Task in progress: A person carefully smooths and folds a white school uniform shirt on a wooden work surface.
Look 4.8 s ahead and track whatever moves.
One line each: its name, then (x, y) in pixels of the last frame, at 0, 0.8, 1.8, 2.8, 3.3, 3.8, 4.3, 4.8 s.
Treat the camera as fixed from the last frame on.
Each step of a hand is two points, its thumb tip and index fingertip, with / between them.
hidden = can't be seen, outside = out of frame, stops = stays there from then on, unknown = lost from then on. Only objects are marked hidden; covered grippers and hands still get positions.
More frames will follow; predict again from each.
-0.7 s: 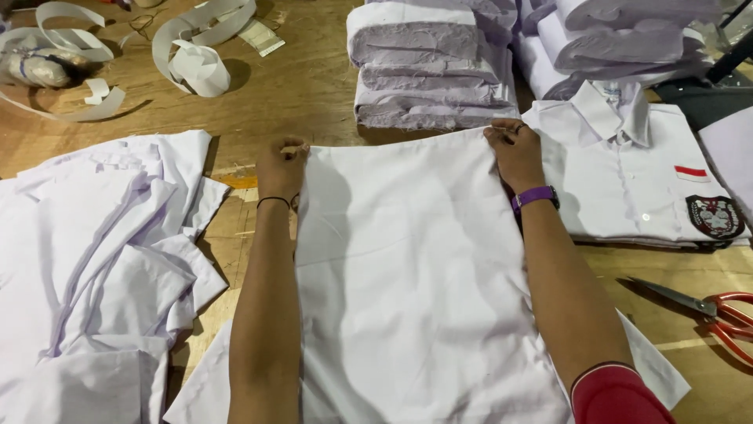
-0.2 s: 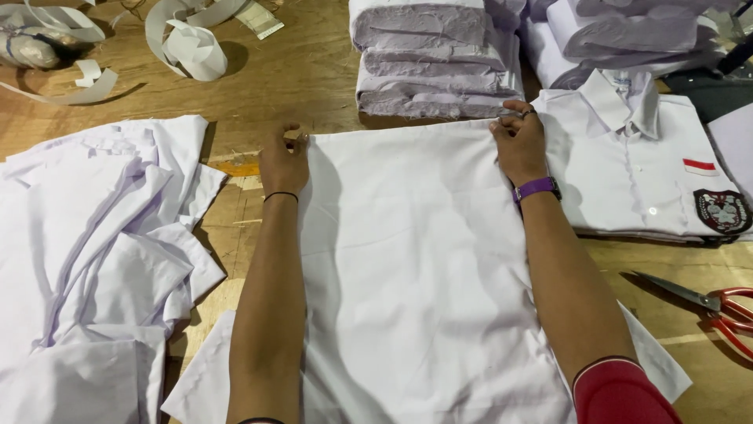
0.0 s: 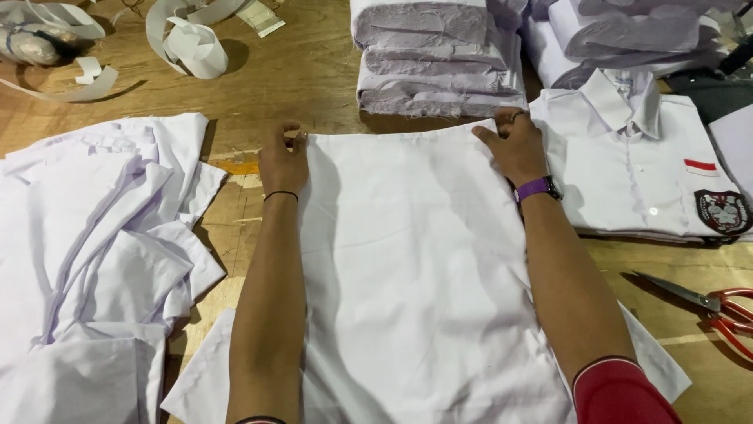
left hand: (302, 137)/(298, 130) (303, 134)/(298, 129) (360, 177)/(333, 162) (361, 179)/(338, 163) (394, 185)/(371, 161) (395, 226)/(375, 202) (361, 228)/(340, 199) (400, 309)/(386, 270)
right hand: (480, 129)/(496, 116) (495, 118)/(496, 129) (448, 166)/(465, 148) (434, 174)/(450, 153) (435, 180)/(445, 158) (427, 215)/(439, 189) (448, 206)/(464, 180) (425, 310)/(435, 271)

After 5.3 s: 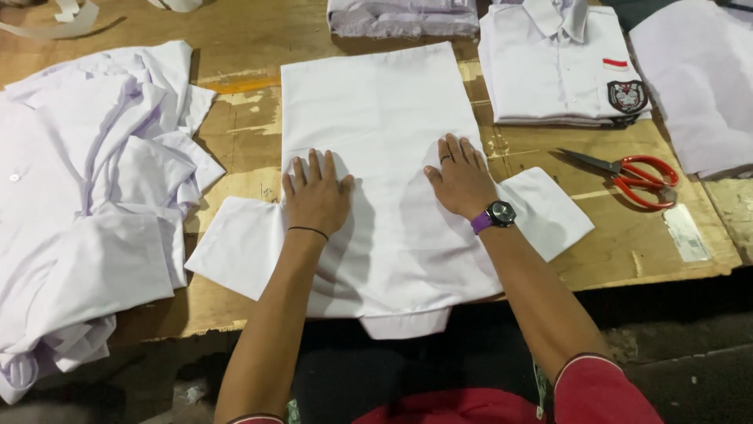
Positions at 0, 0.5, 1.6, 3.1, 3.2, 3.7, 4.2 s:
left hand: (352, 172)/(331, 153) (369, 108)/(354, 93) (326, 87)/(315, 69) (332, 77)/(312, 65) (331, 77)/(312, 65) (333, 78)/(313, 64) (300, 119)/(270, 64)
right hand: (426, 167)/(440, 144) (375, 107)/(381, 88) (403, 72)/(413, 53) (391, 66)/(400, 51) (391, 67)/(399, 51) (392, 67)/(400, 51) (435, 95)/(438, 59)

